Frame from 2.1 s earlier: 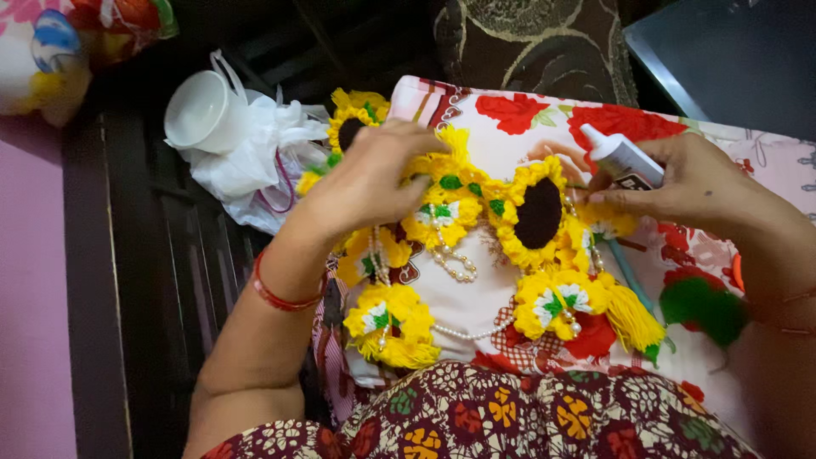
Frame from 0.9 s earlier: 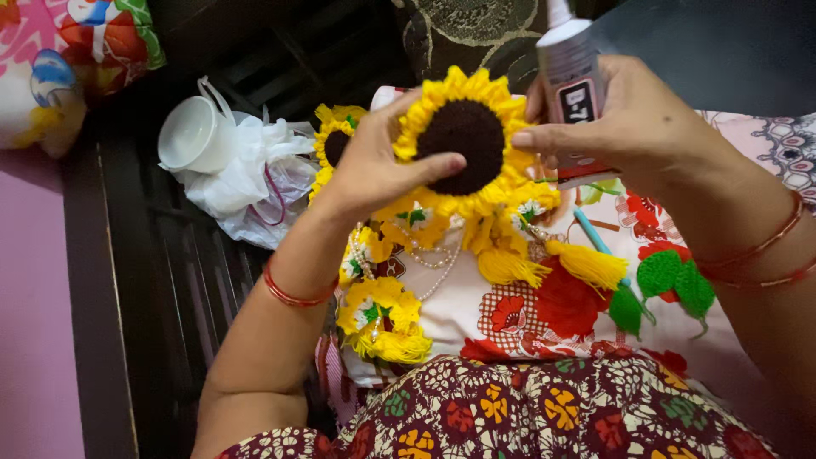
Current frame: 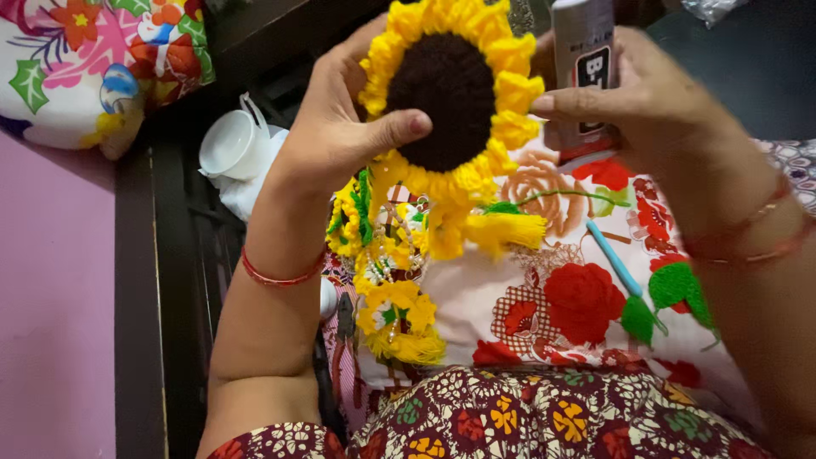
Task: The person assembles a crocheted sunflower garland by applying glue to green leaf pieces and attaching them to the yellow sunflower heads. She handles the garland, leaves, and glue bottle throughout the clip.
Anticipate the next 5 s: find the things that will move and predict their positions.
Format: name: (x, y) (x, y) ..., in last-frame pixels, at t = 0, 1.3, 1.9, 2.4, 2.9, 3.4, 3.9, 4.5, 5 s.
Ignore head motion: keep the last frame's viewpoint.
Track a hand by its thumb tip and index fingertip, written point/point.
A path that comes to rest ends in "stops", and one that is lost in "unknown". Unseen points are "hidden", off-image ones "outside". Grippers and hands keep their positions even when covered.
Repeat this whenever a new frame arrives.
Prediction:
crocheted sunflower garland with pearls and tassels: (433, 172) (253, 233) (388, 281) (460, 217) (463, 215) (425, 232) (443, 210) (443, 213) (455, 220)
white glue tube: (587, 77) (444, 91) (512, 188) (763, 168) (694, 210) (540, 214) (582, 209) (557, 193) (553, 138)
small white glue cap: hidden hidden (479, 168) (564, 167) (664, 167) (511, 191) (554, 180) (531, 168) (533, 107)
green crocheted leaf: (504, 209) hidden (501, 217) (694, 213) (647, 275) hidden hidden hidden hidden
left hand: (429, 127)/(431, 34) (293, 197)/(244, 43) (375, 248)/(410, 183) (483, 160)/(489, 137) (469, 163)/(457, 124) (488, 215)/(506, 177) (502, 266)/(501, 241) (486, 250)/(501, 239) (466, 161)/(459, 170)
right hand: (545, 104)/(540, 67) (399, 224)/(373, 183) (501, 219)/(514, 193) (711, 212)/(712, 196) (648, 241)/(661, 231) (520, 247)/(531, 193) (551, 245)/(557, 235) (533, 224)/(528, 199) (520, 175)/(527, 153)

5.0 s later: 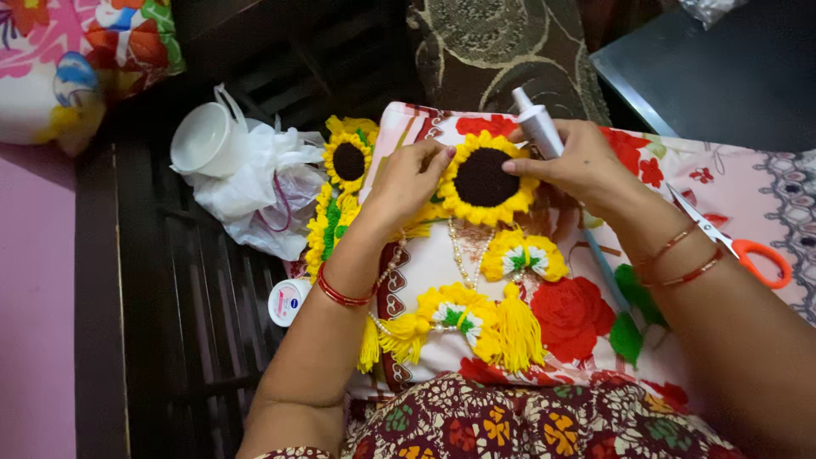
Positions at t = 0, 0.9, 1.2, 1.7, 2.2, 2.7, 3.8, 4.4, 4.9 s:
crocheted sunflower garland with pearls and tassels: (440, 217) (434, 241) (436, 240) (418, 233) (416, 227) (431, 222) (421, 207) stops
white glue tube: (541, 131) (563, 160) (540, 165) (559, 146) (590, 118) (533, 169) (637, 224) (705, 169) (712, 166)
small white glue cap: (522, 98) (549, 131) (522, 143) (549, 108) (585, 78) (511, 148) (596, 208) (685, 127) (698, 124)
green crocheted leaf: hidden hidden hidden hidden hidden hidden (634, 275) (654, 209) (660, 201)
green crocheted leaf: (634, 286) (634, 286) (634, 286) (634, 286) (634, 286) (634, 286) (634, 286) (634, 286) (684, 292)
left hand: (451, 153)/(443, 161) (450, 222)/(470, 210) (472, 198)/(455, 190) (488, 185)/(500, 143) (507, 255)/(520, 202) (465, 177)/(445, 152) (530, 234)/(537, 218) (617, 278)/(618, 267) (652, 311)/(652, 288)
right hand: (506, 170)/(514, 147) (537, 200)/(516, 182) (527, 193)/(511, 171) (532, 167)/(532, 168) (550, 136)/(553, 141) (512, 199)/(514, 182) (613, 259)/(622, 230) (672, 205)/(668, 187) (685, 200)/(678, 180)

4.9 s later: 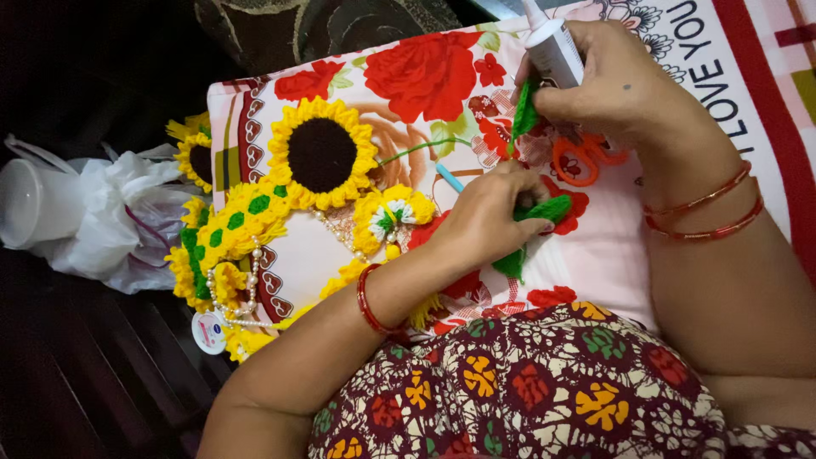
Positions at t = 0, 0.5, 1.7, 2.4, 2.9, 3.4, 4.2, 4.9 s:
white glue tube: (556, 55) (518, 103) (481, 150) (456, 156) (450, 149) (482, 201) stops
small white glue cap: (532, 10) (490, 85) (469, 136) (464, 146) (467, 135) hidden hidden hidden
green crocheted leaf: (524, 110) (495, 149) (494, 171) (494, 174) (481, 177) (468, 181) (452, 189) (452, 185)
green crocheted leaf: (546, 210) (429, 204) (427, 202) (434, 202) (431, 204) (429, 198) (432, 205) (429, 208)
left hand: (549, 226)/(544, 203) (413, 203)/(431, 193) (424, 194)/(420, 158) (427, 192)/(428, 157) (424, 192)/(425, 182) (437, 200)/(427, 158) (427, 180)/(432, 176) (423, 186)/(430, 181)
right hand: (546, 100)/(534, 80) (514, 154)/(509, 132) (515, 179)/(525, 140) (502, 193)/(479, 178) (491, 183)/(492, 174) (462, 178)/(433, 154) (440, 177)/(426, 147) (450, 194)/(440, 174)

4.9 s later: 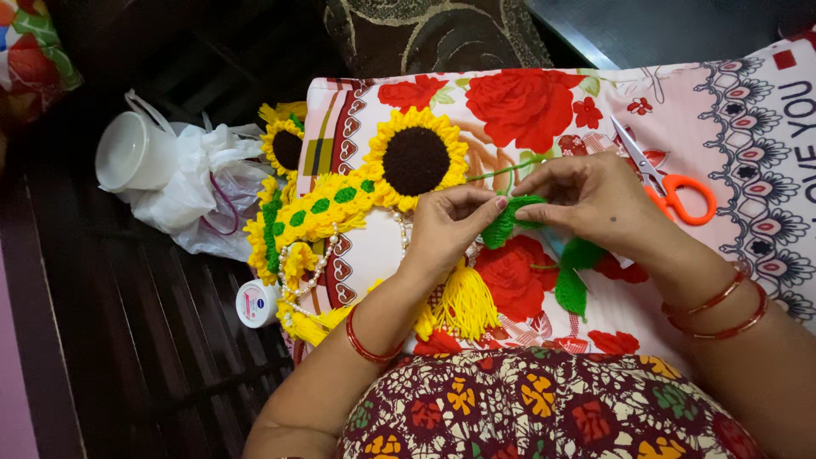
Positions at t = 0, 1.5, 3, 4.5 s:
white glue tube: (610, 227) (610, 227) (545, 279) (544, 204)
green crocheted leaf: (527, 209) (509, 220) (516, 224) (516, 224)
green crocheted leaf: (498, 227) (479, 210) (483, 220) hidden
left hand: (498, 205)/(504, 202) (497, 208)/(499, 200) (516, 281)/(514, 266) (521, 183)/(511, 183)
right hand: (525, 217)/(518, 197) (621, 157)/(627, 149) (544, 311)/(522, 302) (538, 222)/(560, 198)

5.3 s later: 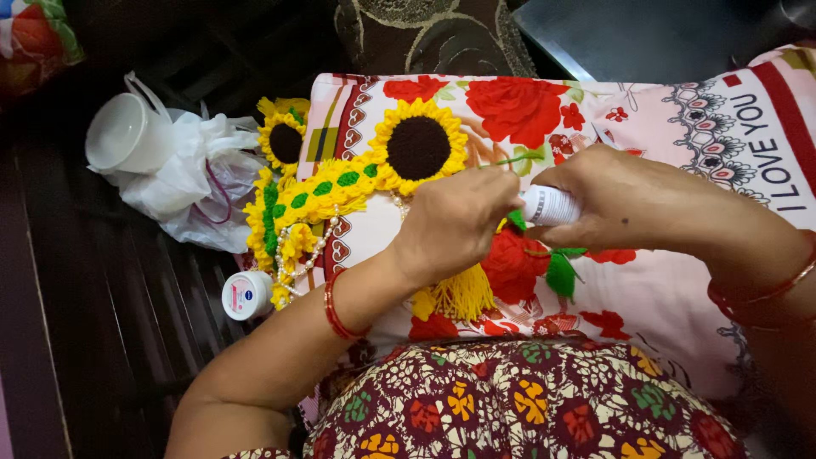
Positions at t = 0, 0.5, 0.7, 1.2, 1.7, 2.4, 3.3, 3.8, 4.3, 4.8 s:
white glue tube: (551, 207) (551, 212) (550, 211) (549, 212) (556, 205) (557, 212) (592, 210) (681, 175) (590, 217) (630, 207)
small white glue cap: hidden (509, 207) (510, 207) (512, 206) (515, 198) (509, 200) (550, 200) (567, 200) (556, 203) (556, 203)
green crocheted leaf: (570, 251) (570, 251) (570, 251) (570, 251) (570, 251) (570, 251) (570, 251) (570, 251) (575, 241) (589, 232)
green crocheted leaf: (560, 275) (560, 275) (560, 275) (560, 275) (560, 275) (560, 275) (560, 275) (560, 275) (572, 278) (570, 252)
left hand: (510, 195)/(505, 192) (508, 196)/(498, 198) (515, 204)/(505, 195) (514, 198)/(497, 195) (514, 198)/(504, 190) (501, 184)/(502, 181) (479, 173)/(477, 180) (553, 199)/(549, 198) (546, 280)/(541, 268) (557, 263)/(558, 251)
right hand: (549, 243)/(558, 220) (543, 245)/(557, 226) (541, 245)/(551, 224) (542, 244)/(555, 229) (544, 242)/(553, 219) (542, 246)/(543, 218) (559, 244)/(569, 227) (623, 194)/(644, 180) (575, 251)/(580, 215) (592, 231)/(601, 212)

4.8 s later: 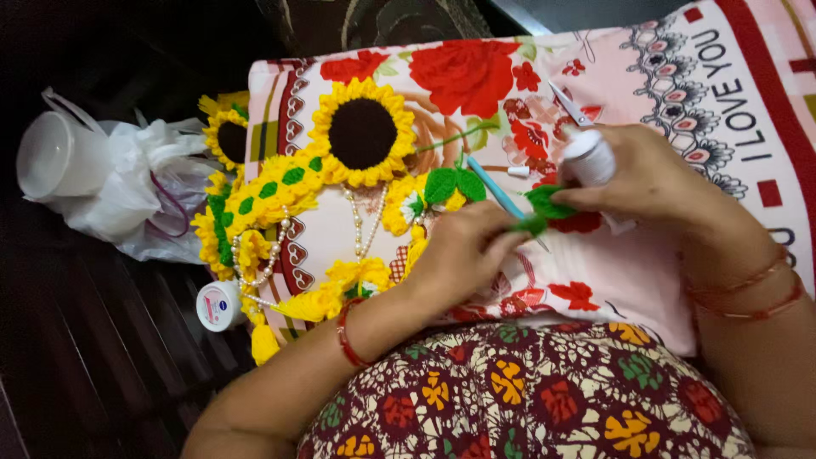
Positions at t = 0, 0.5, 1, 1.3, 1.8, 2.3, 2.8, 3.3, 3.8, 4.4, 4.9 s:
white glue tube: (593, 170) (598, 165) (609, 158) (595, 160) (580, 153) (574, 143) (569, 145) (583, 144) (599, 166) (583, 179) (597, 172)
green crocheted leaf: (549, 201) (540, 212) (543, 201) (533, 207) (524, 205) (520, 194) (517, 191) (514, 191) (510, 174) (515, 173) (528, 174)
green crocheted leaf: (528, 226) (494, 202) (487, 198) (490, 198) (490, 194) (497, 188) (492, 185) (485, 189) (481, 182) (482, 183) (476, 178)
left hand: (524, 236)/(524, 223) (495, 210)/(494, 214) (485, 204)/(486, 190) (487, 194)/(494, 181) (491, 198)/(489, 188) (489, 195)/(486, 184) (490, 198)/(478, 168) (491, 215)/(470, 154) (487, 208)/(472, 155) (491, 206)/(475, 152) (482, 201)/(483, 180)
right hand: (558, 199)/(565, 178) (557, 200)/(556, 174) (561, 193)/(571, 171) (549, 199)/(555, 177) (537, 202)/(539, 171) (530, 189)/(534, 159) (530, 189)/(537, 162) (534, 172)/(542, 155) (548, 177)/(547, 156) (526, 184)/(519, 162) (540, 181)/(542, 159)

